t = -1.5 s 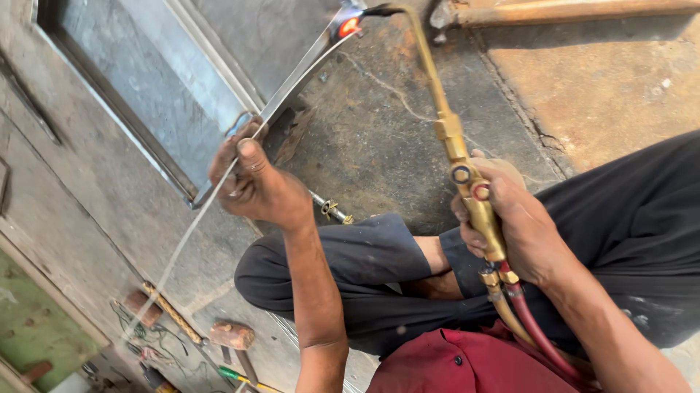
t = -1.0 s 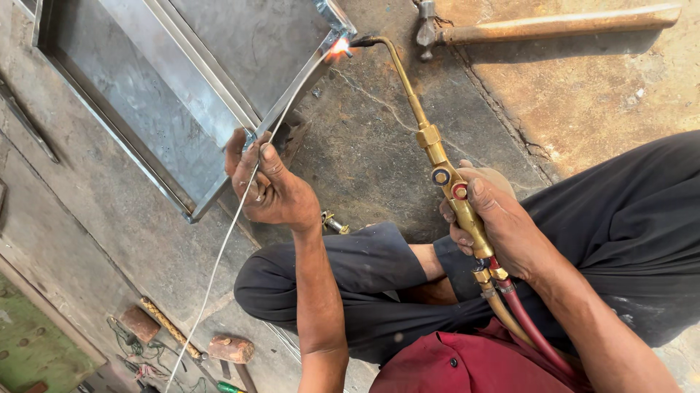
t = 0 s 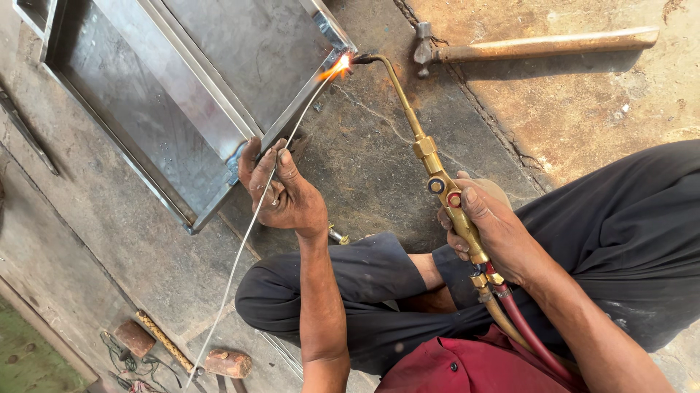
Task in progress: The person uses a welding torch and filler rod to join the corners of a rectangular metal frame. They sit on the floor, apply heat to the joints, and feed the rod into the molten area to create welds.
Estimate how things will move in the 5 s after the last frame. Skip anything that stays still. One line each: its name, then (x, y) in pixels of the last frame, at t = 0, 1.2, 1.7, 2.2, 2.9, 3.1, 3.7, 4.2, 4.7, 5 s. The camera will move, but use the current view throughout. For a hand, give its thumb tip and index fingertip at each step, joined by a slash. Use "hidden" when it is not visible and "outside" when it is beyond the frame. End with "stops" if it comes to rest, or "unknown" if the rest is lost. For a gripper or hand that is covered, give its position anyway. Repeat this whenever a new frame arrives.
brass welding torch: (433, 168) (435, 170) (433, 168) (434, 168) (438, 167) (434, 167) (435, 167) (473, 165) (431, 180) (433, 173)
thin filler rod: (254, 218) (256, 221) (256, 220) (256, 221) (261, 222) (258, 221) (258, 223) (266, 241) stops
left hand: (285, 155)/(273, 150) (287, 155)/(276, 150) (286, 155)/(275, 149) (287, 155)/(275, 149) (290, 157)/(281, 150) (288, 156)/(279, 150) (288, 155)/(277, 151) (279, 202)/(264, 196) (282, 192)/(275, 188) (281, 191)/(274, 189)
right hand: (471, 187)/(441, 198) (473, 190)/(438, 195) (471, 190)/(439, 193) (472, 190)/(438, 192) (475, 191)/(441, 185) (471, 192)/(436, 189) (469, 191)/(436, 187) (504, 198)/(478, 184) (448, 218)/(449, 184) (449, 212)/(454, 179)

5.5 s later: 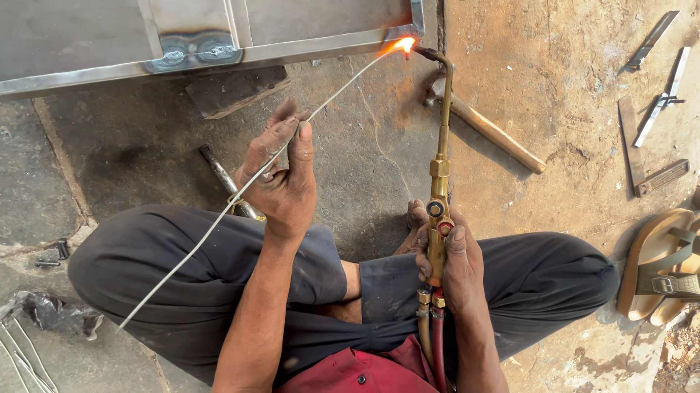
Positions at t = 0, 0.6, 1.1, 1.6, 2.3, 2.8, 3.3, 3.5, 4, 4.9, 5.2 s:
brass welding torch: (439, 190) (439, 191) (438, 190) (437, 190) (438, 191) (438, 191) (436, 191) (435, 192) (475, 229) (439, 196) (437, 196)
thin filler rod: (247, 186) (255, 191) (256, 191) (256, 190) (257, 188) (258, 188) (262, 188) (264, 188) (238, 199) (414, 206) (416, 207)
left hand: (305, 132)/(298, 127) (313, 137)/(304, 127) (314, 136)/(306, 127) (312, 137)/(304, 125) (313, 136)/(305, 125) (314, 134)/(305, 124) (315, 136)/(307, 127) (315, 136)/(307, 126) (282, 161)/(267, 152) (387, 187)/(409, 168) (388, 184)/(409, 168)
right hand: (462, 228)/(438, 203) (463, 228)/(438, 203) (462, 227)/(437, 203) (461, 227)/(434, 203) (461, 228)/(437, 203) (459, 229)/(431, 204) (458, 229)/(435, 204) (457, 228)/(436, 205) (535, 267)/(463, 256) (432, 240)/(466, 234) (432, 239)/(464, 231)

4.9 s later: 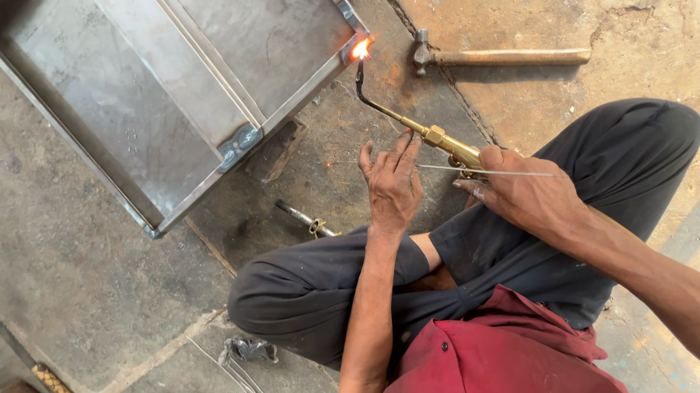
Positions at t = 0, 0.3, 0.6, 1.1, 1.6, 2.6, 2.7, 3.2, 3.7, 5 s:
brass welding torch: (453, 147) (451, 148) (448, 144) (447, 145) (448, 146) (445, 149) (440, 151) (440, 149) stops
thin filler rod: (440, 167) (443, 167) (441, 165) (442, 165) (443, 166) (304, 218) (301, 218) (299, 214) stops
left hand: (409, 163)/(416, 139) (410, 160)/(417, 138) (405, 163)/(414, 135) (406, 163)/(414, 136) (405, 161)/(415, 133) (323, 181)/(319, 155) (323, 180)/(318, 155) (318, 178)/(316, 155) (316, 177)/(317, 155) (315, 171)/(315, 150)
right hand: (465, 188)/(497, 168) (466, 187)/(494, 166) (461, 185)/(493, 164) (460, 185)/(491, 163) (461, 185)/(491, 162) (482, 166)/(452, 194) (479, 167)/(450, 195) (480, 166)/(447, 192) stops

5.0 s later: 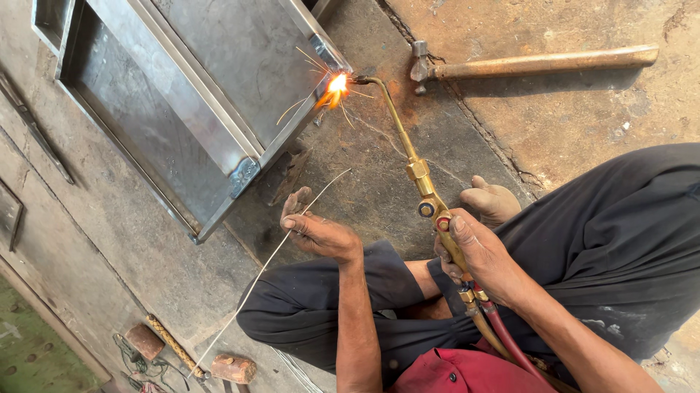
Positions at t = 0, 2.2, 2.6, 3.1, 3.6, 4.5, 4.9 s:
brass welding torch: (424, 189) (589, 120) (394, 248) (379, 239) (379, 242) (362, 243) (352, 234)
thin filler rod: (268, 262) hidden (406, 287) (385, 268) (389, 272) (152, 339) (166, 325)
right hand: (459, 217)/(434, 232) (628, 145)/(574, 146) (437, 267)/(418, 285) (417, 257)/(402, 276) (417, 259)/(399, 279) (394, 254)/(378, 274) (384, 244)/(374, 266)

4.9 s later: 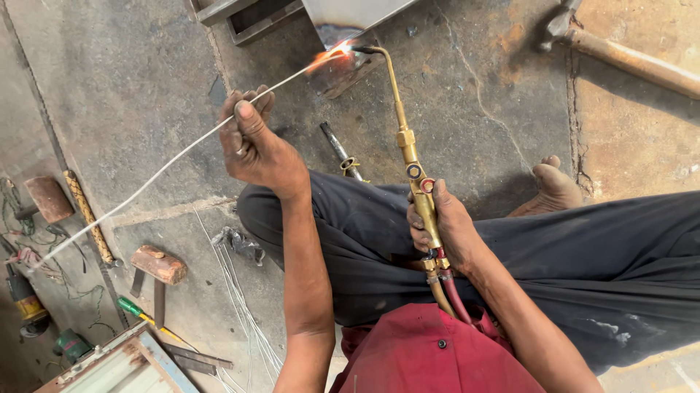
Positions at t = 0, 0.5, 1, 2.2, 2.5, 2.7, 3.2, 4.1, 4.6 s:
thin filler rod: (180, 154) (206, 166) (214, 165) (217, 171) (217, 174) (220, 176) (231, 177) (238, 174) (283, 188)
left hand: (245, 108)/(243, 94) (271, 102)/(267, 96) (277, 102)/(271, 96) (280, 104)/(274, 97) (283, 103)/(277, 97) (286, 104)/(279, 99) (291, 103)/(283, 96) (287, 108)/(277, 103) (300, 139)/(293, 130)

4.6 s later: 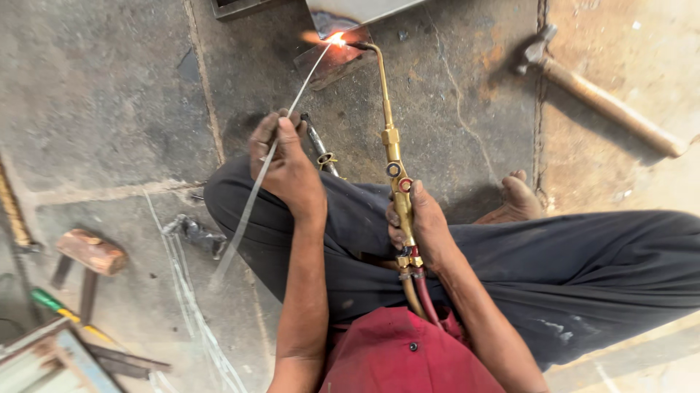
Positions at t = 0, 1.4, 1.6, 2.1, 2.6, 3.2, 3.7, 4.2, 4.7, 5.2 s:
left hand: (287, 124)/(280, 114) (290, 121)/(285, 113) (290, 121)/(285, 113) (291, 121)/(287, 113) (292, 120)/(287, 112) (294, 118)/(289, 111) (293, 118)/(288, 110) (292, 117)/(288, 109) (290, 117)/(286, 110) (296, 132)/(292, 122)
right hand: (422, 182)/(393, 198) (420, 180)/(391, 195) (419, 179)/(391, 194) (419, 178)/(391, 194) (418, 179)/(391, 195) (419, 179)/(391, 195) (418, 179)/(390, 196) (417, 180)/(389, 196) (416, 181)/(390, 196) (443, 180)/(403, 199)

